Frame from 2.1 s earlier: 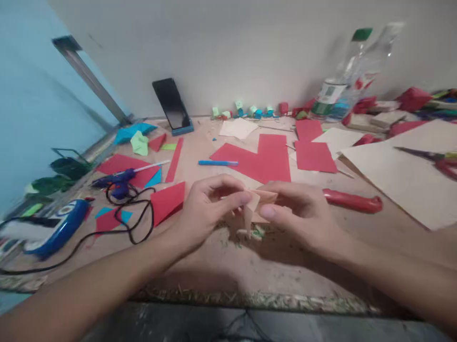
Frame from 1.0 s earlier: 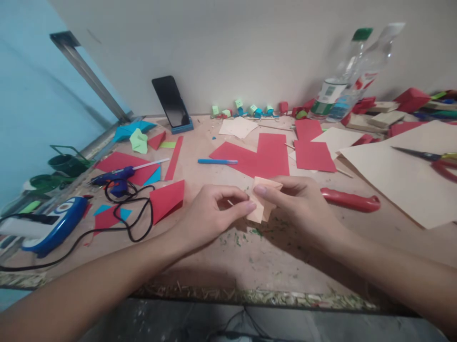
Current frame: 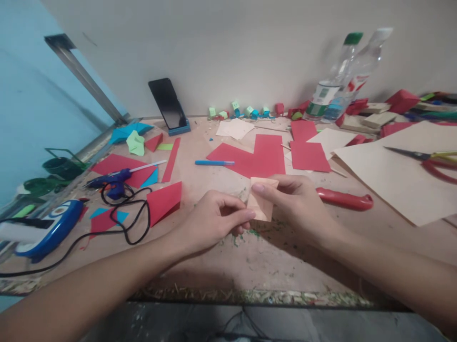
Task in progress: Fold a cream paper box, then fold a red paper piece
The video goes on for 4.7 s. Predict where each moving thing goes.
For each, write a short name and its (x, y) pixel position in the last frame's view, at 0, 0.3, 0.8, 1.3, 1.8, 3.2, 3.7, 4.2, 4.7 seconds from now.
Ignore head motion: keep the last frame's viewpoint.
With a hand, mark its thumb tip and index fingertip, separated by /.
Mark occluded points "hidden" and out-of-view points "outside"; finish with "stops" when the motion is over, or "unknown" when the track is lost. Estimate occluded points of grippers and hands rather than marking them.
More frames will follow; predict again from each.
small folded cream paper: (261, 199) (262, 200) (266, 206) (272, 203) (265, 206) (261, 184) (256, 191) stops
left hand: (258, 215)/(252, 230) (256, 218)/(251, 230) (264, 222)/(252, 240) (274, 222)/(261, 237) (271, 200)/(256, 221) (254, 206)/(249, 200) (248, 188)/(245, 183) (249, 189)/(243, 172) (247, 180)/(245, 189)
right hand: (251, 185)/(260, 204) (244, 196)/(255, 213) (250, 189)/(256, 211) (258, 181)/(258, 196) (254, 188)/(263, 207) (249, 184)/(264, 207) (250, 188)/(257, 205) (257, 184)/(257, 193) (256, 186)/(255, 192)

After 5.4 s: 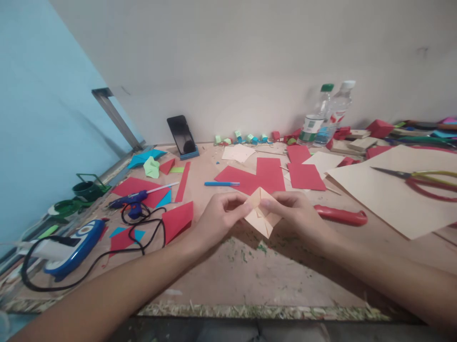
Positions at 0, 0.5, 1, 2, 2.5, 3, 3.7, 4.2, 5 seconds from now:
small folded cream paper: (261, 211) (259, 200) (257, 203) (257, 208) (254, 207) (256, 211) (252, 209) (254, 213) (254, 213)
left hand: (255, 205)/(257, 210) (253, 199)/(249, 208) (253, 202)/(251, 204) (249, 194)/(253, 200) (253, 205)/(253, 189) (247, 200)/(249, 195) (257, 206)/(255, 200) (256, 206)/(257, 213) (255, 210)/(259, 213)
right hand: (259, 200)/(263, 215) (255, 206)/(254, 211) (256, 213)/(267, 226) (258, 205)/(249, 204) (251, 209)/(245, 207) (257, 209)/(252, 211) (257, 211)/(250, 214) (256, 215)/(252, 210) (259, 210)/(258, 209)

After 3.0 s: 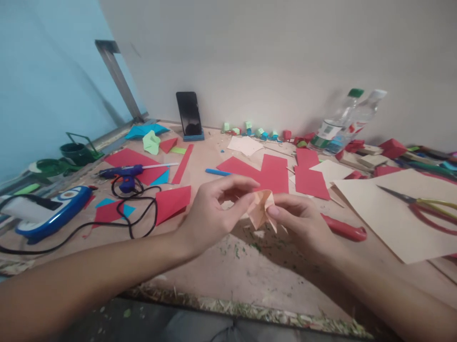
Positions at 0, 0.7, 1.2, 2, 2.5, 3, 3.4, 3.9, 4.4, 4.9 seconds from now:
left hand: (255, 195)/(257, 190) (267, 204)/(264, 197) (264, 204)/(264, 211) (261, 207)/(266, 212) (265, 206)/(265, 213) (263, 206)/(265, 214) (262, 205)/(264, 215) (261, 206)/(265, 214) (262, 207)/(265, 217) (257, 197)/(263, 204)
right hand: (265, 207)/(256, 208) (265, 209)/(255, 211) (262, 213)/(258, 207) (265, 208)/(266, 208) (266, 208)/(269, 206) (266, 207)/(268, 207) (266, 207)/(269, 208) (266, 207)/(267, 208) (266, 207)/(269, 208) (261, 208)/(259, 213)

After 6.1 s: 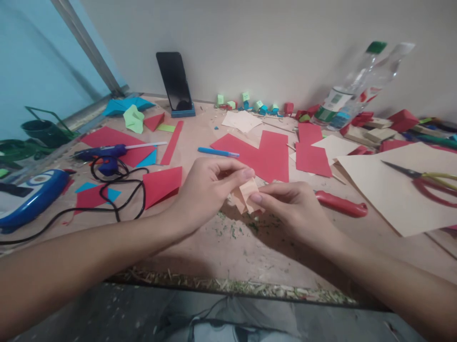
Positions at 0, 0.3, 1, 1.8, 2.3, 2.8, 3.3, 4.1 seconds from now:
small folded cream paper: (247, 195) (244, 192) (246, 194) (257, 183) (259, 187) (264, 188) (263, 190) (250, 201)
left hand: (255, 171)/(255, 183) (251, 169)/(250, 179) (257, 182)/(246, 192) (264, 174)/(258, 182) (260, 175)/(261, 184) (253, 168)/(255, 175) (252, 167)/(253, 175) (253, 180)/(257, 188)
right hand: (250, 197)/(251, 210) (248, 198)/(247, 210) (244, 198)/(247, 212) (260, 182)/(255, 183) (260, 185)/(259, 170) (275, 177)/(256, 181) (278, 176)/(258, 192) (250, 208)/(244, 192)

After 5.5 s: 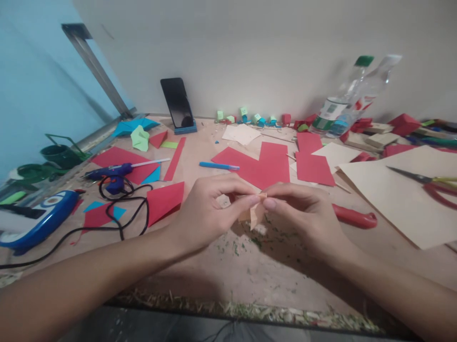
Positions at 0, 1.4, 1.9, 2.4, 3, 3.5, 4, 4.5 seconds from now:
small folded cream paper: (255, 209) (250, 211) (246, 198) (249, 196) (251, 203) (255, 213) (254, 209) (248, 204)
left hand: (260, 196)/(260, 206) (253, 191)/(254, 198) (246, 180)/(245, 186) (244, 182)/(241, 187) (253, 187)/(246, 200) (257, 204)/(241, 222) (248, 206)/(255, 199) (241, 187)/(243, 193)
right hand: (259, 201)/(261, 205) (252, 205)/(263, 227) (249, 206)/(250, 218) (255, 197)/(257, 207) (254, 201)/(261, 211) (255, 203)/(265, 223) (253, 198)/(249, 199) (248, 210)/(245, 184)

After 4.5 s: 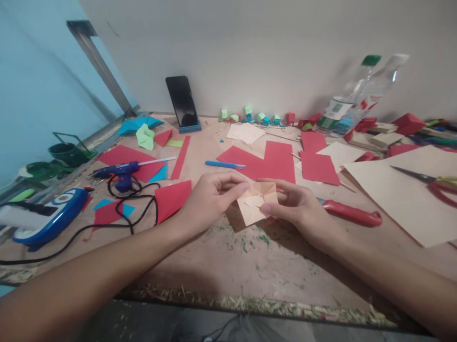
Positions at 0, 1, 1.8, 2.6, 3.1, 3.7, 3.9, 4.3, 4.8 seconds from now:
small folded cream paper: (257, 202) (258, 203) (259, 204) (261, 198) (261, 192) (260, 199) (259, 193) (259, 204) (261, 205)
left hand: (250, 186)/(252, 192) (259, 195)/(252, 200) (255, 190)/(250, 194) (251, 190)/(250, 188) (259, 194)/(253, 192) (245, 180)/(246, 185) (258, 192)/(253, 189) (256, 197)/(256, 199) (248, 197)/(254, 195)
right hand: (258, 208)/(252, 183) (263, 197)/(267, 204) (262, 197)/(259, 203) (268, 197)/(260, 191) (267, 198)/(265, 198) (267, 197)/(260, 190) (267, 197)/(265, 201) (261, 204)/(258, 201) (266, 200)/(261, 197)

